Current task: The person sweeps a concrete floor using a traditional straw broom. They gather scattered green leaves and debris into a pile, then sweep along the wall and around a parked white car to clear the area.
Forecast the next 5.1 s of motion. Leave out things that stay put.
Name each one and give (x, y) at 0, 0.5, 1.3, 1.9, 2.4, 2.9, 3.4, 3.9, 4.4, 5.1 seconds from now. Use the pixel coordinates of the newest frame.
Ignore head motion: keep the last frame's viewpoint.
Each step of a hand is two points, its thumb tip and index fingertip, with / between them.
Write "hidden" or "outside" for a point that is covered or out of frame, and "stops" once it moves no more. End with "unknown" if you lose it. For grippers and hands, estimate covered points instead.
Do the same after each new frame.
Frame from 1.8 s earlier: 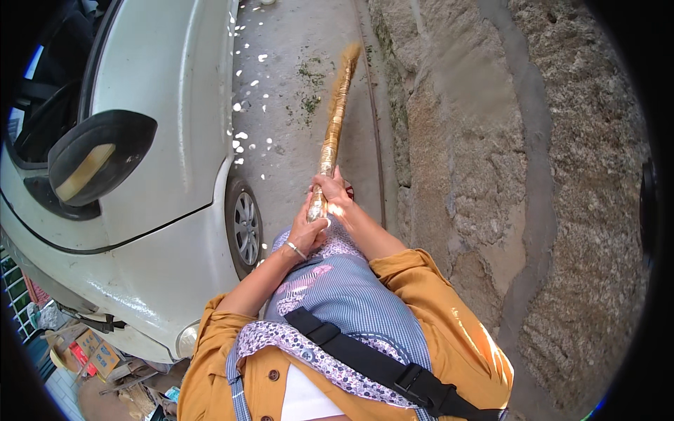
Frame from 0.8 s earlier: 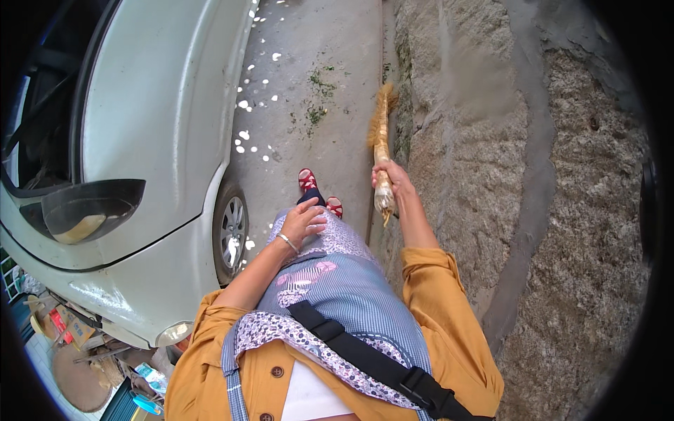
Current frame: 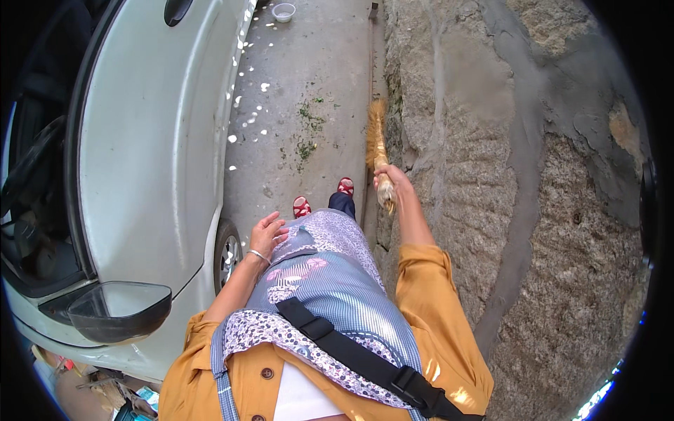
straw broom: (379, 149) (379, 111) (374, 103) (287, 186) (334, 107) (282, 163) (301, 120) (316, 122) (291, 206) (274, 141)
green leaves and debris: (307, 132) (307, 132) (307, 132) (307, 132) (324, 96) (321, 78) stops
left hand: (279, 220)/(278, 213) (293, 202)/(290, 197) (304, 198)/(299, 194) (310, 216)/(305, 211) (297, 228)/(291, 223) (293, 233)/(286, 228) (303, 229)/(297, 222) (310, 212)/(307, 204) (242, 260)/(240, 240) (242, 185)/(239, 165)
right hand: (375, 169)/(374, 165) (373, 141)/(385, 129) (379, 137)/(387, 123) (345, 204)/(346, 195) (378, 139)/(381, 132) (309, 172)/(313, 173) (335, 148)/(334, 145) (325, 152)/(329, 150) (251, 222)/(252, 225) (251, 147)/(251, 150)

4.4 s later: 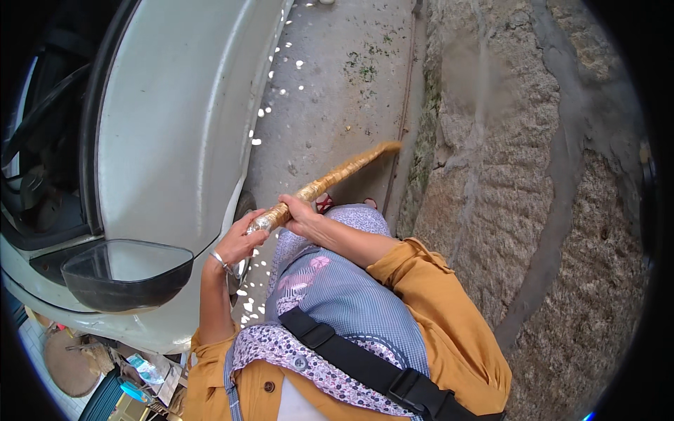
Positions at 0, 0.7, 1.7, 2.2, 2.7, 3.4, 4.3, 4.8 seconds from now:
straw broom: (326, 182) (320, 112) (355, 101) (370, 86) (389, 62) (394, 76) (389, 33) outside
left hand: (270, 232)/(269, 211) (283, 151)/(282, 130) (324, 185)/(317, 157) (337, 118)/(339, 95) (344, 88)/(352, 66) (344, 45)/(366, 49) (332, 18)/(354, 15) (370, 33)/(376, 17)
right hand: (279, 194)/(280, 198) (291, 116)/(291, 119) (322, 142)/(330, 139) (336, 96)/(333, 100) (348, 74)/(348, 77) (373, 70)/(364, 71) (360, 33)/(354, 35) (367, 16)/(362, 19)

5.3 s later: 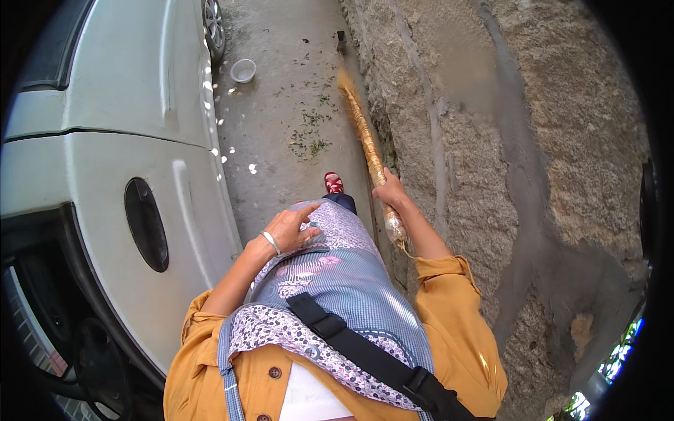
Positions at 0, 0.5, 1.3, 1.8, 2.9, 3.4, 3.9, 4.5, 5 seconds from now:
straw broom: (370, 151) (381, 93) (377, 94) (368, 118) (357, 117) (285, 171) (316, 137) (335, 101) (323, 77)
left hand: (320, 232)/(318, 202) (341, 208)/(336, 185) (344, 196)/(336, 174) (339, 199)/(331, 178) (334, 211)/(325, 192) (323, 229)/(313, 209) (316, 239)/(306, 219) (321, 212)/(313, 191) (306, 144)/(302, 127)
right hand: (375, 193)/(387, 167) (387, 142)/(397, 119) (380, 116)/(381, 106) (371, 150)/(380, 130) (362, 146)/(366, 128) (309, 188)/(305, 170) (333, 165)/(332, 142) (348, 126)/(347, 109) (341, 97)/(341, 85)

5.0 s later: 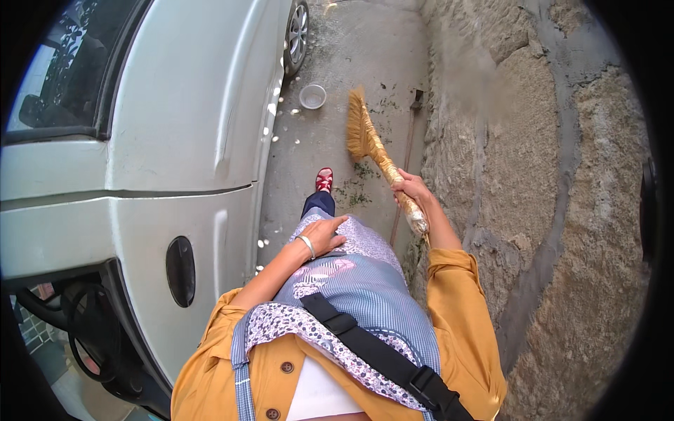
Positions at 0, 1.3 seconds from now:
straw broom: (381, 158) (403, 70)
left hand: (343, 239)/(345, 218) (379, 65)/(383, 60)
right hand: (392, 188)/(396, 169) (426, 126)/(431, 108)

